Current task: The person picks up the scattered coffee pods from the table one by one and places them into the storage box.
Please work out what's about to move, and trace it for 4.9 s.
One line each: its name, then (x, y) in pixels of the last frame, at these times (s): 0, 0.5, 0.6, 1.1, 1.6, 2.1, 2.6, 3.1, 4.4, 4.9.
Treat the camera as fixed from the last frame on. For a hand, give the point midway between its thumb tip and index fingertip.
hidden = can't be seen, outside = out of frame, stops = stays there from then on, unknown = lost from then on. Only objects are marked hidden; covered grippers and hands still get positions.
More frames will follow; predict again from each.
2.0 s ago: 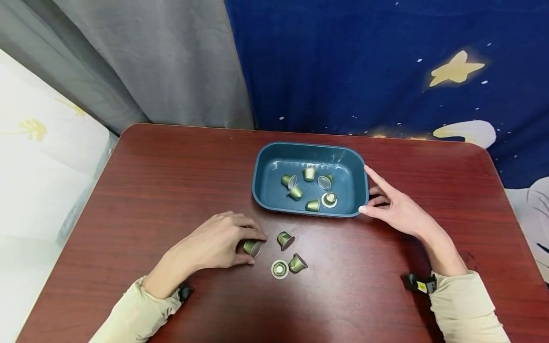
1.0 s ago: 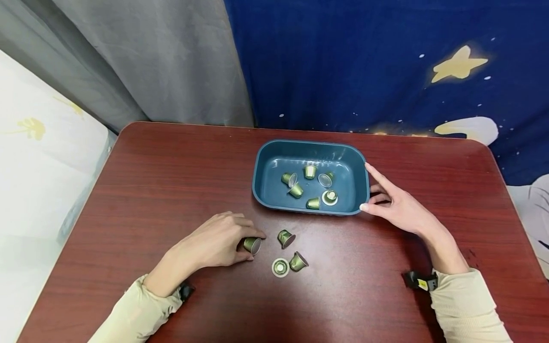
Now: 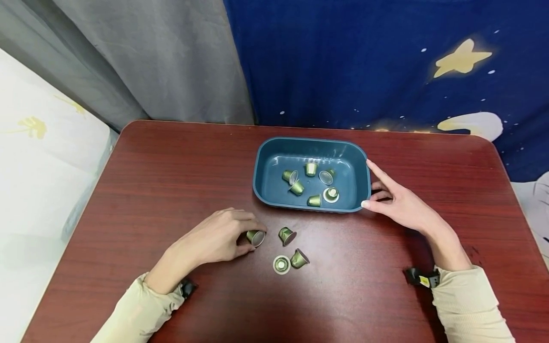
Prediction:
green coffee pod: (256, 237) (257, 235) (257, 234) (259, 232) (258, 222) (260, 213) (263, 201) (269, 191) (277, 180) (278, 176)
left hand: (254, 239) (256, 237) (256, 237) (257, 235) (256, 224) (259, 213) (264, 202) (270, 192) (277, 181) (279, 176)

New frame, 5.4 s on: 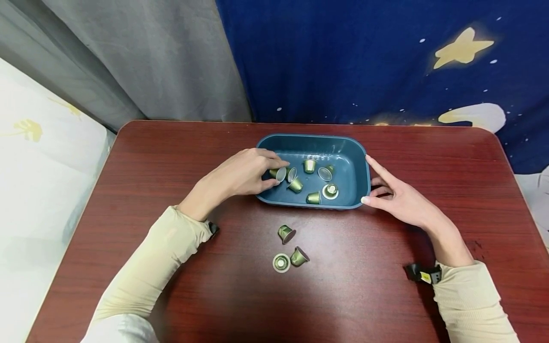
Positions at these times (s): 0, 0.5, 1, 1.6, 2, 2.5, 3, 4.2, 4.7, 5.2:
green coffee pod: (278, 173) (282, 175) (282, 177) (282, 178) hidden hidden hidden hidden (266, 183) (266, 183)
left hand: (278, 174) (282, 175) (283, 175) (282, 175) (283, 176) (285, 179) (284, 182) (286, 203) (283, 216) (281, 223)

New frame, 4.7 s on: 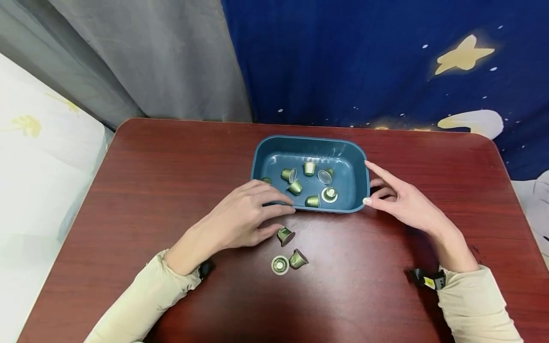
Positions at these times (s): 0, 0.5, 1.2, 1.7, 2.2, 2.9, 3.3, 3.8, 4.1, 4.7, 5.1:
green coffee pod: (286, 236) (286, 236) (286, 236) (286, 238) (285, 240) (281, 240) (280, 239) (280, 239) (283, 242) (284, 246) (291, 247)
left hand: (284, 218) (282, 225) (282, 238) (281, 239) (282, 240) (283, 243) (281, 240) (282, 238) (284, 240) (284, 244) (283, 245)

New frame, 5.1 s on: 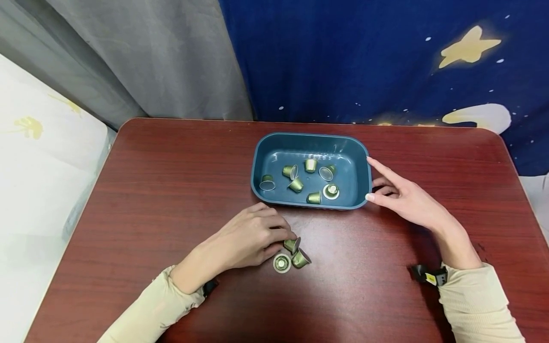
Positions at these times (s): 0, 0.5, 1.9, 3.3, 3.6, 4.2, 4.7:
green coffee pod: (292, 245) (292, 246) (292, 245) (295, 250) (295, 251) (292, 237) (288, 222)
left hand: (284, 242) (286, 244) (288, 245) (291, 250) (292, 252) (288, 237) (284, 221)

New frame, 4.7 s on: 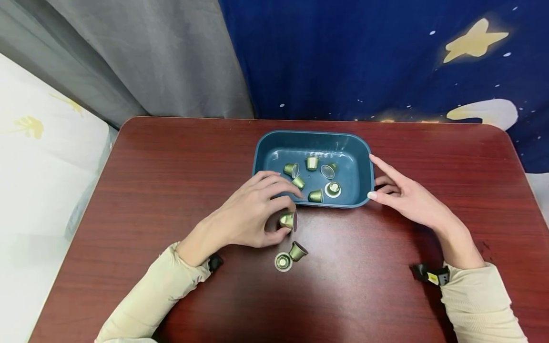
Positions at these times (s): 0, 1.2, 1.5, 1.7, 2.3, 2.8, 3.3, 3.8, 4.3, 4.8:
green coffee pod: (289, 221) (285, 186) (286, 182) (284, 182) (286, 182) (286, 183) (288, 188) stops
left hand: (285, 220) (283, 187) (284, 183) (284, 184) (285, 183) (284, 184) (284, 184) (285, 183) (287, 186) (290, 194)

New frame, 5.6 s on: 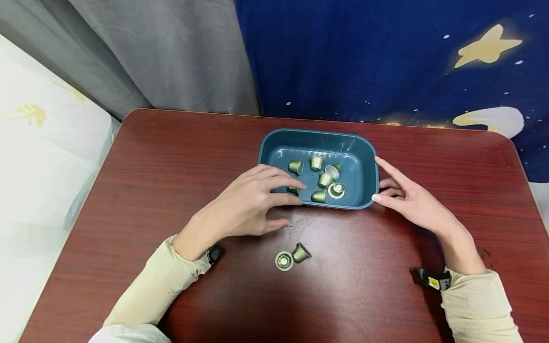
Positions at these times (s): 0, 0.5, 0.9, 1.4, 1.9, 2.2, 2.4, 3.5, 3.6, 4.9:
left hand: (291, 214) (291, 224) (288, 241) (283, 260) (281, 265) (279, 266) (278, 265) (280, 267) stops

